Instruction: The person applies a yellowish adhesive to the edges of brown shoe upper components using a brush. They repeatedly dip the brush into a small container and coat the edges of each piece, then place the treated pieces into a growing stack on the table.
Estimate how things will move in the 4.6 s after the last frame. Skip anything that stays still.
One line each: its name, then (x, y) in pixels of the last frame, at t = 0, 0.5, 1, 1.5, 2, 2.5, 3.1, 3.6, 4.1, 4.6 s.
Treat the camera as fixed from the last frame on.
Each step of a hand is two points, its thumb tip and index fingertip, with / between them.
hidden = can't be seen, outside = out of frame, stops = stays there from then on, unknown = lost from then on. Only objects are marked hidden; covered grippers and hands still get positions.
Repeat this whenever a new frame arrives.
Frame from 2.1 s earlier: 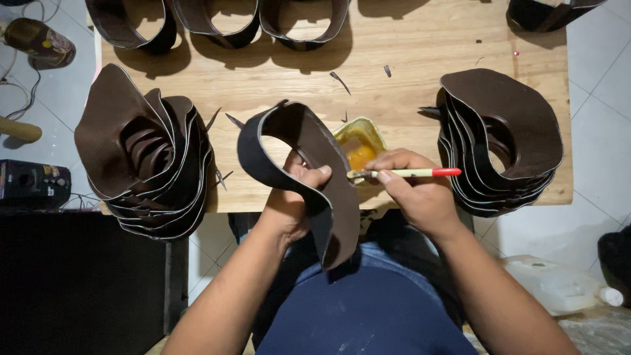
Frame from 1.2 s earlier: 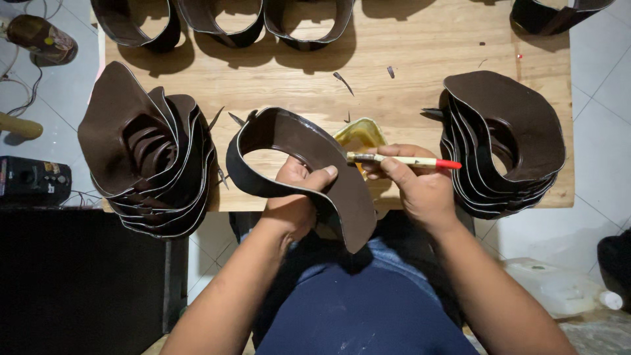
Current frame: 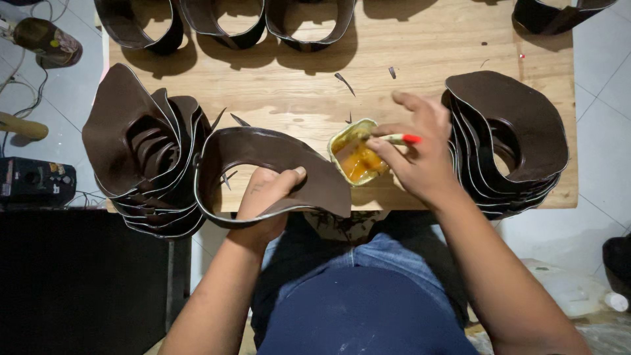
brown and black shoe upper: (268, 173) (297, 177) (301, 180) (287, 193) (291, 207) (283, 209) (286, 226) (294, 232) (282, 223) (283, 224)
cream brush with red tip: (392, 139) (413, 158) (408, 157) (417, 163) (424, 159) (416, 161) (418, 152) (406, 161) (416, 151) (406, 166)
left hand: (301, 170)/(313, 173) (327, 180)/(341, 173) (334, 183)/(350, 178) (327, 180)/(336, 183) (335, 190)/(343, 203) (329, 182)/(341, 198) (332, 188)/(349, 185) (340, 191)/(351, 197) (322, 181)/(338, 179) (324, 182)/(342, 182)
right hand: (370, 149)/(379, 129) (392, 163)/(391, 156) (381, 164)/(381, 156) (391, 166)/(392, 162) (397, 161)/(397, 156) (389, 166)/(391, 160) (395, 152)/(395, 149) (379, 164)/(380, 154) (395, 154)/(392, 144) (383, 169)/(377, 160)

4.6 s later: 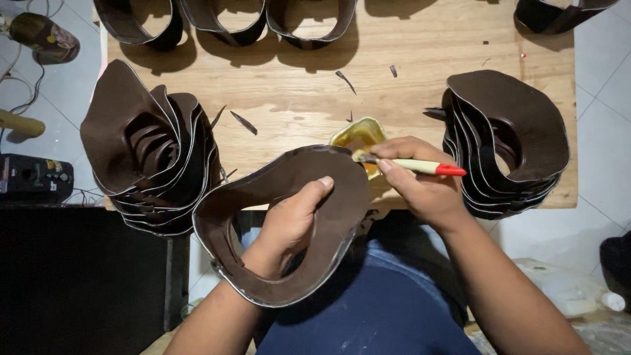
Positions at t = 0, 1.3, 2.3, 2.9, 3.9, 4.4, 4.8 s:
brown and black shoe upper: (283, 223) (288, 230) (286, 223) (309, 226) (316, 209) (326, 228) (324, 215)
cream brush with red tip: (408, 165) (409, 154) (416, 166) (403, 152) (411, 170) (426, 148) (412, 171)
left hand: (325, 180)/(342, 181) (330, 190)/(346, 188) (324, 178)/(344, 178) (327, 183)/(334, 177) (332, 183)/(341, 165) (347, 208)/(353, 201) (344, 198)/(350, 193)
right hand: (384, 168)/(379, 159) (387, 157)/(383, 151) (391, 168)/(388, 164) (386, 157)/(388, 149) (389, 174)/(386, 168) (406, 148)/(401, 144) (396, 172)/(392, 166)

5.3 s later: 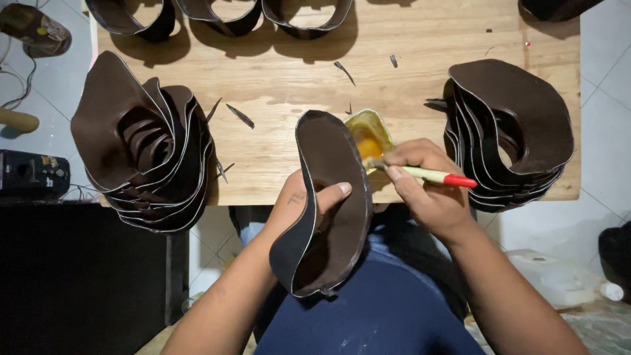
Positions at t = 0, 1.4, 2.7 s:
brown and black shoe upper: (325, 205) (319, 193) (296, 179)
cream brush with red tip: (419, 173) (414, 192) (418, 124)
left hand: (346, 187)/(351, 182) (341, 174)/(344, 161) (311, 149)/(324, 159)
right hand: (393, 175)/(392, 169) (390, 193)/(389, 189) (417, 115)/(412, 123)

